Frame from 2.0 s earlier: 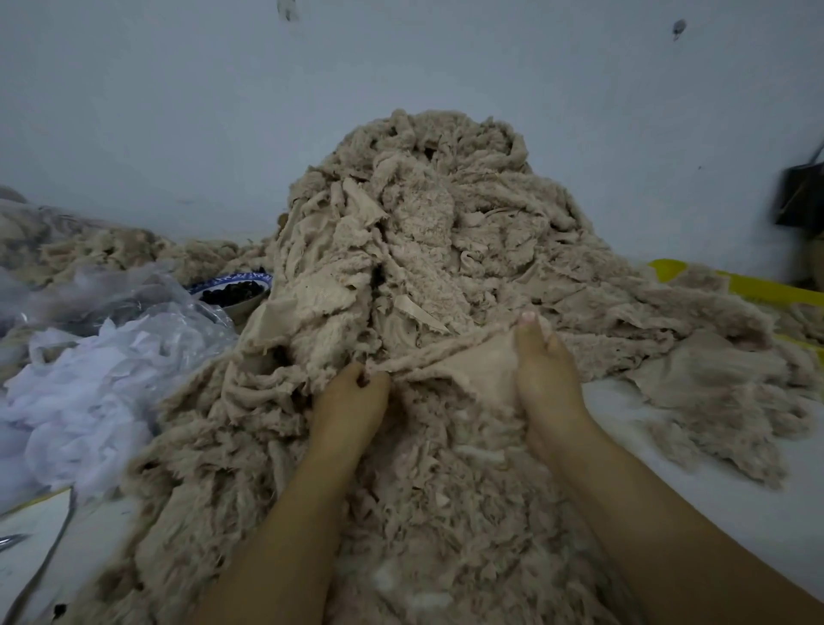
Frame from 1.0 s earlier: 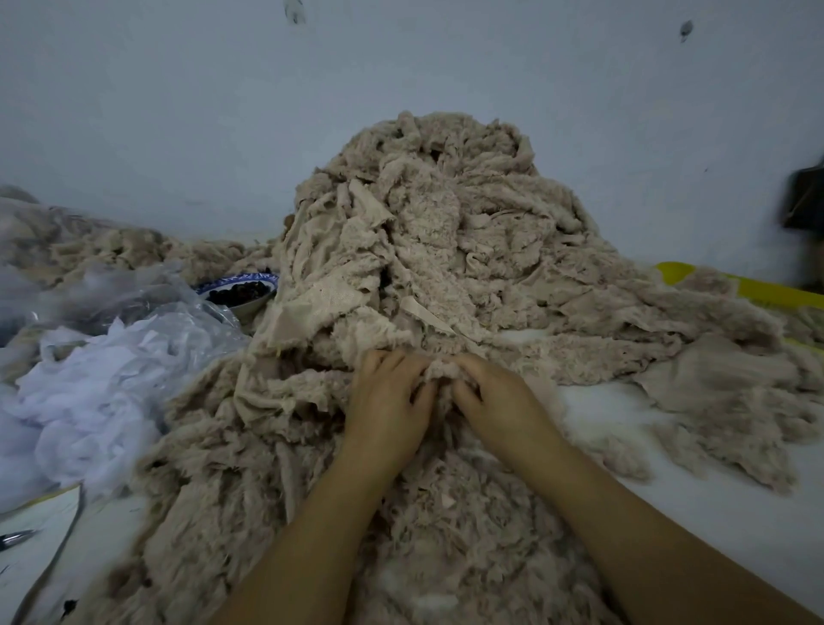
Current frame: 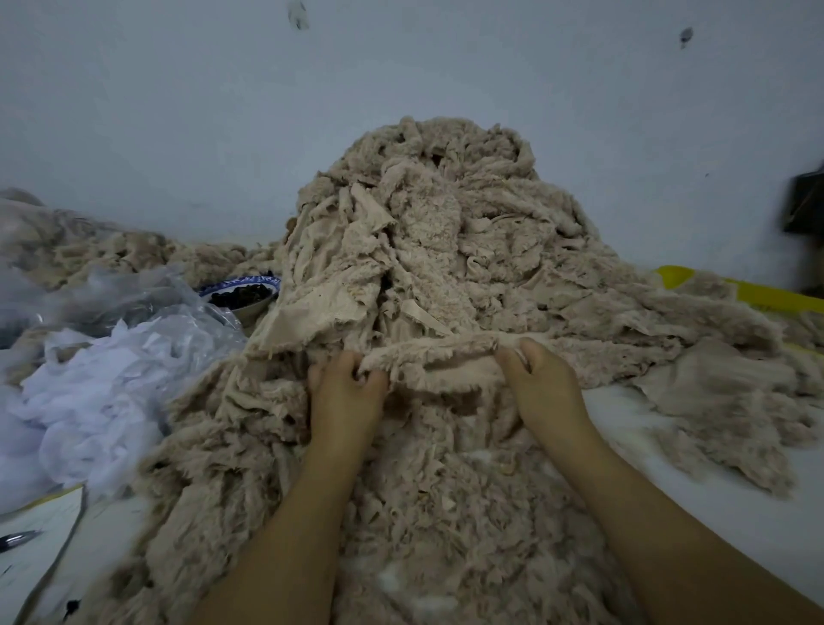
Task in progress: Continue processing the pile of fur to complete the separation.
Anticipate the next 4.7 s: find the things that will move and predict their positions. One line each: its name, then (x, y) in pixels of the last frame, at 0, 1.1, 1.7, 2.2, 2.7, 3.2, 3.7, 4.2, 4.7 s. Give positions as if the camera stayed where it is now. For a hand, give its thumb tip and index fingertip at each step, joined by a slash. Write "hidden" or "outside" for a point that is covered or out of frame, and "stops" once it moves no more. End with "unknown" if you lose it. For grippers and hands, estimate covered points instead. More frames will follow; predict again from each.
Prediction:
beige fur piece: (444, 363) (437, 398) (448, 413) (514, 385) (474, 389) (455, 405) (464, 376) (451, 378) (460, 375)
left hand: (374, 371)/(369, 380) (381, 336)/(411, 354) (429, 381)/(423, 396) (356, 390)/(364, 384) (453, 361)/(463, 371) (438, 358)/(446, 380) (431, 332)/(446, 344) (393, 340)/(399, 356) (430, 351)/(425, 371)
right hand: (502, 343)/(514, 373) (489, 338)/(497, 389) (457, 355)/(469, 380) (539, 329)/(540, 341) (485, 330)/(473, 333) (450, 352)/(446, 365) (489, 320)/(493, 322) (468, 333)/(495, 337) (482, 328)/(509, 337)

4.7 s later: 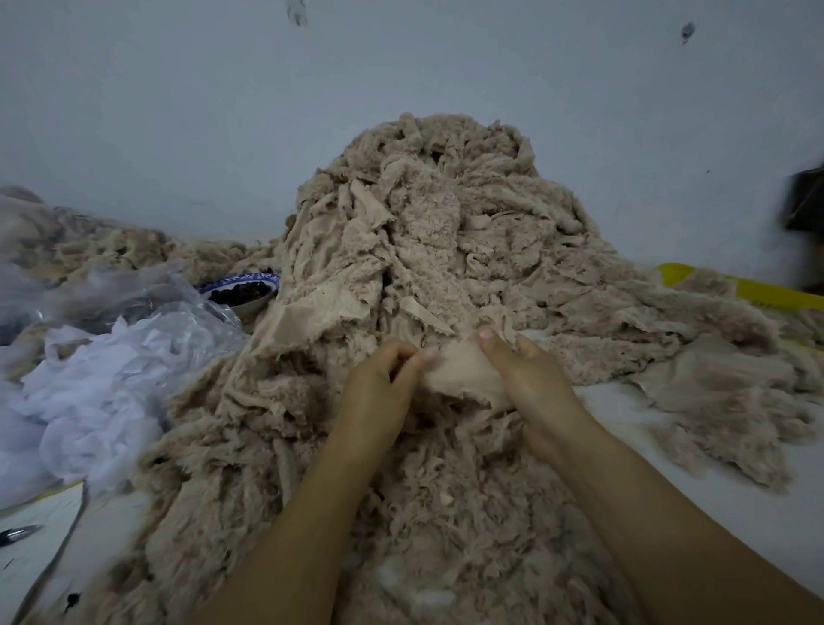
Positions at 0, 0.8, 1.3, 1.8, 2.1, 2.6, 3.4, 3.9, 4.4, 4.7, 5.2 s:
beige fur piece: (458, 371) (464, 361) (475, 390) (445, 400) (455, 393) (454, 385) (451, 390) (435, 400) (400, 380) (455, 389) (440, 390)
left hand: (428, 348)/(424, 368) (339, 350)/(357, 373) (461, 350)/(486, 370) (443, 349)/(457, 352) (434, 335)/(459, 343) (429, 332)/(463, 348) (456, 348)/(487, 358) (398, 339)/(420, 341) (338, 338)/(350, 332) (467, 367)/(458, 358) (397, 337)/(415, 346)
right hand: (480, 325)/(508, 333) (494, 307)/(510, 309) (474, 328)/(462, 326) (448, 348)/(431, 349) (481, 325)/(457, 337) (501, 310)/(488, 353) (455, 338)/(477, 376) (502, 336)/(512, 330) (457, 384)/(461, 392) (457, 351)/(463, 372) (481, 331)/(472, 360)

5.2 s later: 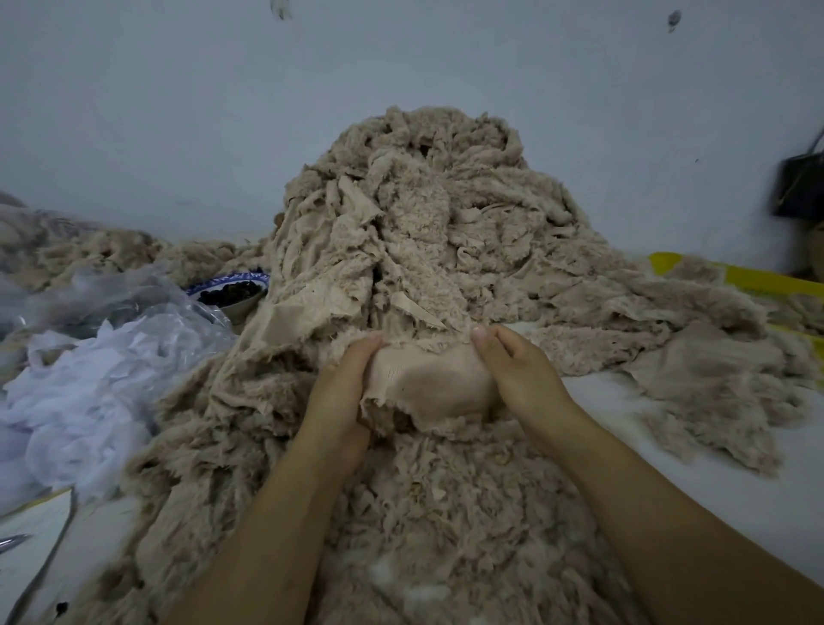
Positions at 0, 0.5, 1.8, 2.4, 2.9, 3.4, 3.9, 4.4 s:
beige fur piece: (431, 384) (435, 393) (411, 366) (412, 376) (419, 380) (400, 373) (356, 368) (364, 371)
left hand: (386, 332)/(405, 341) (395, 334)/(425, 337) (368, 329)/(406, 324) (395, 349)/(426, 352) (407, 341)/(421, 355) (353, 325)/(387, 339) (355, 334)/(355, 325) (348, 341)/(340, 340)
right hand: (470, 324)/(462, 353) (473, 316)/(460, 368) (474, 325)/(446, 320) (460, 332)/(448, 335) (466, 329)/(454, 348) (444, 348)/(466, 368) (398, 406)/(397, 376) (493, 336)/(485, 359)

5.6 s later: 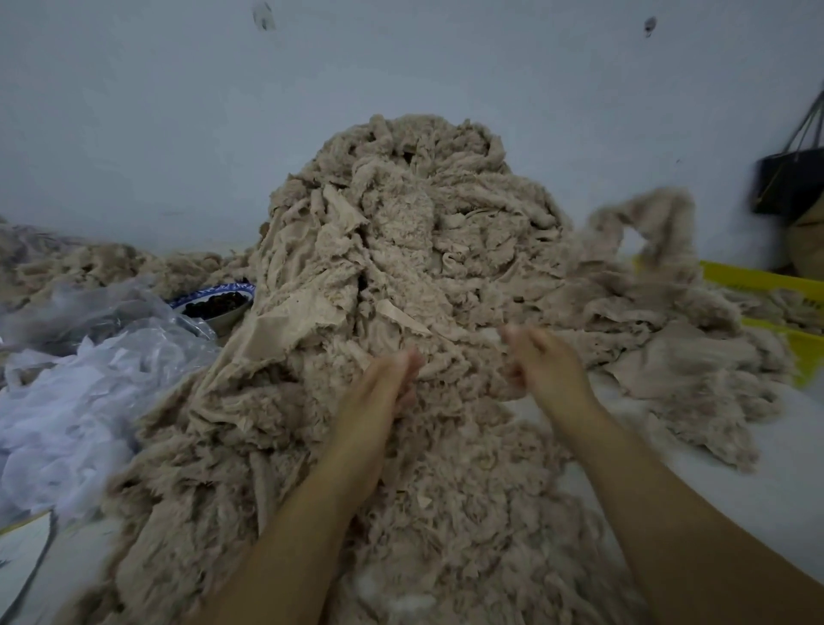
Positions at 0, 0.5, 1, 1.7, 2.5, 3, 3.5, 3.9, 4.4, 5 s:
beige fur piece: (644, 232) (654, 289) (654, 289) hidden hidden hidden hidden hidden hidden hidden
bunch of beige fur scraps: (667, 341) (667, 341) (661, 337) (691, 319) (686, 330) stops
long beige fur strip: (406, 300) (406, 300) (406, 300) (406, 300) (428, 304) (452, 282) (372, 351) (451, 324) (401, 347) (413, 334)
left hand: (406, 351)/(428, 352) (420, 378)/(434, 390) (461, 360)/(472, 346) (547, 348)/(542, 343) (440, 319)/(443, 331) (448, 369)/(460, 379) (368, 330)/(394, 325) (490, 380)/(477, 403) (405, 327)/(432, 339) (429, 352)/(440, 360)
right hand: (509, 322)/(498, 336) (425, 384)/(431, 394) (538, 361)/(535, 367) (598, 314)/(599, 309) (483, 330)/(476, 358) (508, 296)/(516, 334) (411, 407)/(444, 440) (489, 333)/(469, 346) (421, 386)/(454, 405) (430, 357)/(418, 370)

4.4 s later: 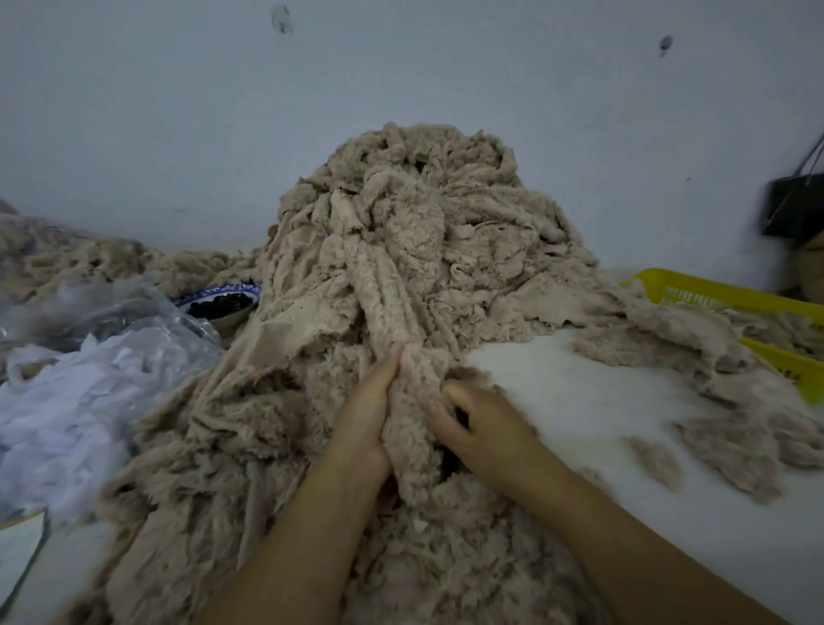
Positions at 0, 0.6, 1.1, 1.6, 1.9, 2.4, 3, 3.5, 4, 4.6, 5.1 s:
long beige fur strip: (406, 361) (418, 347) (405, 336) (380, 348) (389, 335) (402, 341) (357, 336) (406, 344) (385, 341) (409, 340) (359, 334)
left hand: (411, 342)/(437, 354) (434, 368)/(446, 377) (377, 334)/(411, 354) (348, 345)/(366, 357) (383, 322)/(431, 335) (438, 364)/(448, 358) (324, 330)/(359, 331) (470, 376)/(477, 373) (413, 341)/(430, 350) (445, 351)/(462, 363) (324, 328)/(344, 332)
right hand: (425, 403)/(459, 426) (436, 375)/(422, 387) (462, 356)/(453, 352) (450, 385)/(423, 384) (518, 343)/(506, 333) (505, 355)/(481, 347) (549, 332)/(526, 340) (509, 336)/(488, 353) (524, 324)/(470, 386) (516, 337)/(518, 372) (595, 346)/(590, 344)

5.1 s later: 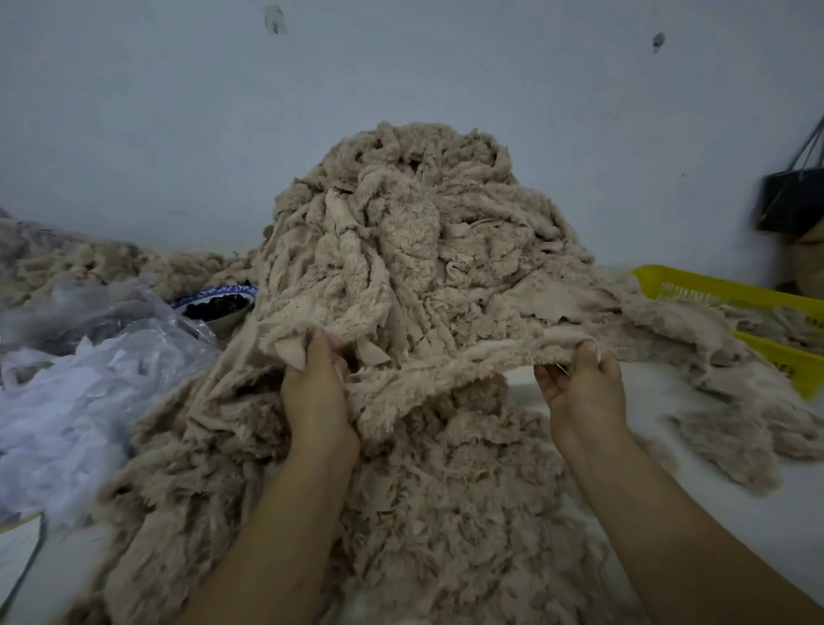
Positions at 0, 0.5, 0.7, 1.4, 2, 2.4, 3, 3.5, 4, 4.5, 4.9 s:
long beige fur strip: (354, 332) (378, 330) (390, 327) (365, 334) (386, 333) (386, 333) (386, 333) (415, 383) (421, 394) (397, 392) (430, 375)
small beige fur strip: hidden (526, 322) (498, 336) (434, 358) (459, 389) (428, 382) (594, 384) (588, 390) stops
left hand: (320, 327)/(340, 331) (423, 348)/(411, 377) (391, 325)/(380, 347) (313, 331)/(340, 314) (468, 366)/(476, 387) (396, 339)/(432, 356) (385, 352)/(402, 357) (418, 365)/(433, 380) (409, 363)/(422, 359) (373, 349)/(405, 358) (491, 408)/(464, 443)
right hand: (591, 341)/(586, 340) (544, 322)/(532, 325) (517, 339)/(514, 334) (501, 357)/(497, 367) (481, 333)/(467, 357) (458, 345)/(451, 364) (449, 388)/(450, 377) (435, 401)/(450, 408) (469, 360)/(486, 394) (440, 395)/(460, 422) (469, 364)/(467, 388)

